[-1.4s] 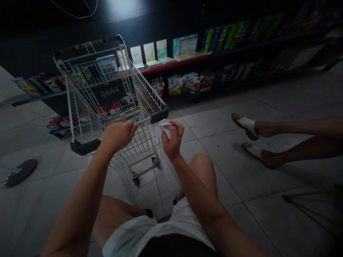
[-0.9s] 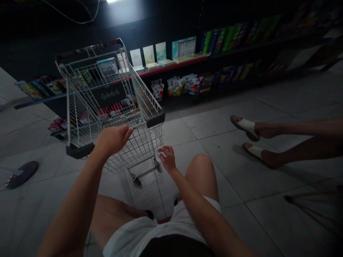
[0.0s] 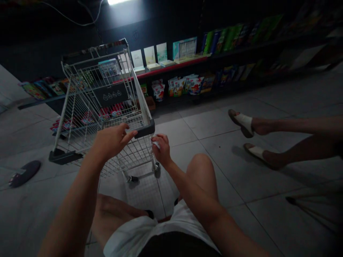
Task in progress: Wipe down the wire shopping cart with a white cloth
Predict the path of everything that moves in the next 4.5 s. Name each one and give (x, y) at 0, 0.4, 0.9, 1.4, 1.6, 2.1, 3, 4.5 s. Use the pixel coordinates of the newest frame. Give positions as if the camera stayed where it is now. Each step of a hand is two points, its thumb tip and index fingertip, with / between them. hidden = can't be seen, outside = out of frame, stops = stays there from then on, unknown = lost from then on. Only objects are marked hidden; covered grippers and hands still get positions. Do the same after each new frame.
wire shopping cart: (106, 113) (107, 111) (103, 114) (100, 115) (100, 115) (97, 118) (96, 121) (115, 113)
white cloth: (155, 143) (159, 153) (156, 155) (148, 147) (132, 146) (129, 140) (117, 126) (115, 165)
left hand: (135, 132)/(127, 132) (153, 128)/(141, 130) (138, 132)/(134, 139) (129, 142)/(127, 147) (128, 146)/(126, 149) (127, 151)/(124, 153) (111, 164)/(104, 169) (91, 156)/(86, 165)
right hand: (154, 144)/(152, 141) (156, 156)/(154, 153) (155, 157)/(153, 154) (148, 148)/(145, 146) (139, 149)/(136, 144) (133, 143)/(126, 141) (121, 128)/(115, 127) (114, 167)/(111, 162)

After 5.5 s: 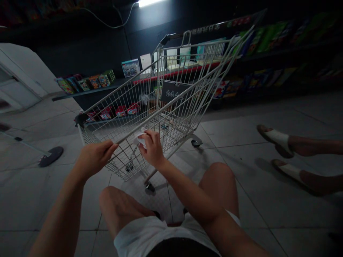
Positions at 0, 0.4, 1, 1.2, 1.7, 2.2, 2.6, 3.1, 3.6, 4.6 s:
white cloth: (141, 139) (160, 132) (163, 139) (146, 159) (148, 160) (164, 149) (144, 164) (162, 151) (151, 167) (165, 136)
left hand: (116, 147)/(108, 156) (117, 147)/(108, 155) (118, 146)/(110, 155) (124, 142)/(114, 149) (125, 140)/(117, 146) stops
right hand: (143, 143)/(139, 137) (158, 135)/(158, 130) (161, 142)/(160, 137) (147, 161)/(145, 157) (151, 164)/(148, 161) (161, 152)/(161, 149) (143, 167)/(142, 163) (162, 152)/(161, 148) (152, 168)/(149, 165) (164, 134)/(168, 131)

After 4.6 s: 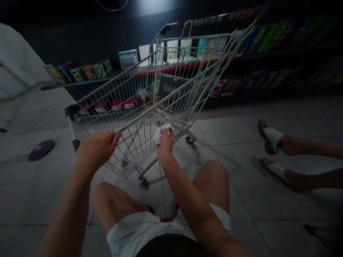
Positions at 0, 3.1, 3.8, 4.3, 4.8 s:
wire shopping cart: (155, 104) (151, 109) (151, 103) (149, 105) (149, 108)
white cloth: (161, 133) (126, 169) (148, 133) (156, 112) (153, 159)
left hand: (120, 136)/(111, 141) (133, 119)/(134, 119) (130, 119)/(130, 122) (118, 123)/(118, 124) (110, 128)/(106, 132)
right hand: (161, 130)/(165, 127) (130, 171)/(128, 173) (149, 137)/(146, 131) (155, 120)/(152, 113) (155, 158)/(150, 155)

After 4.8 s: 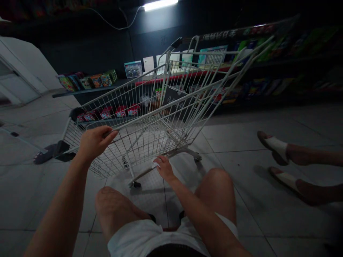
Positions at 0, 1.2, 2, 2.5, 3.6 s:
white cloth: (155, 164) (156, 155) (158, 152) (166, 148) (195, 106)
left hand: (116, 132)/(112, 136) (145, 117)/(138, 123) (144, 119)/(136, 125) (142, 121)/(134, 128) (134, 122)/(128, 130)
right hand: (158, 163)/(153, 160) (157, 146)/(161, 148) (158, 157)/(157, 152) (168, 141)/(171, 142) (192, 113)/(191, 101)

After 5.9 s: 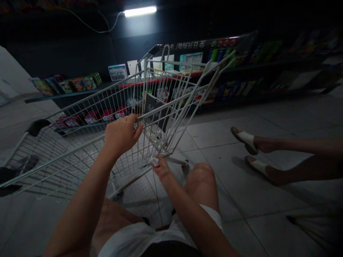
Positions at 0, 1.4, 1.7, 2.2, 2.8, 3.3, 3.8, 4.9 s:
wire shopping cart: (123, 125) (121, 123) (121, 126) (124, 119) (123, 119) (117, 122) (116, 126) (110, 124)
white cloth: (155, 162) (189, 106) (174, 121) (165, 150) (155, 161) (167, 115) (163, 142) (152, 100)
left hand: (141, 124)/(136, 121) (140, 122)/(133, 123) (171, 107)/(162, 107) (176, 100)/(165, 101) (168, 106)/(156, 106) (154, 108)/(142, 111) (149, 109)/(137, 113) (144, 107)/(136, 113)
right hand: (155, 152)/(158, 156) (185, 113)/(187, 103) (171, 123)/(171, 116) (165, 152)/(164, 147) (156, 162)/(153, 158) (166, 119)/(165, 112) (163, 144)/(161, 139) (154, 103)/(151, 93)

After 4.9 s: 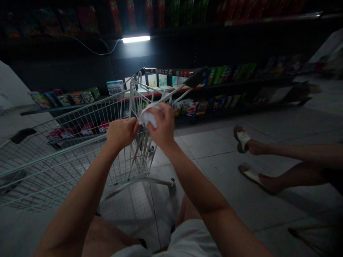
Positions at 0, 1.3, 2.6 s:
wire shopping cart: (110, 139) (111, 144) (118, 145)
white cloth: (148, 117) (138, 184) (156, 139)
left hand: (141, 123)/(134, 128) (142, 127)/(136, 131) (144, 133)/(129, 143)
right hand: (151, 120)/(148, 111) (143, 184)/(138, 183) (156, 135)/(156, 130)

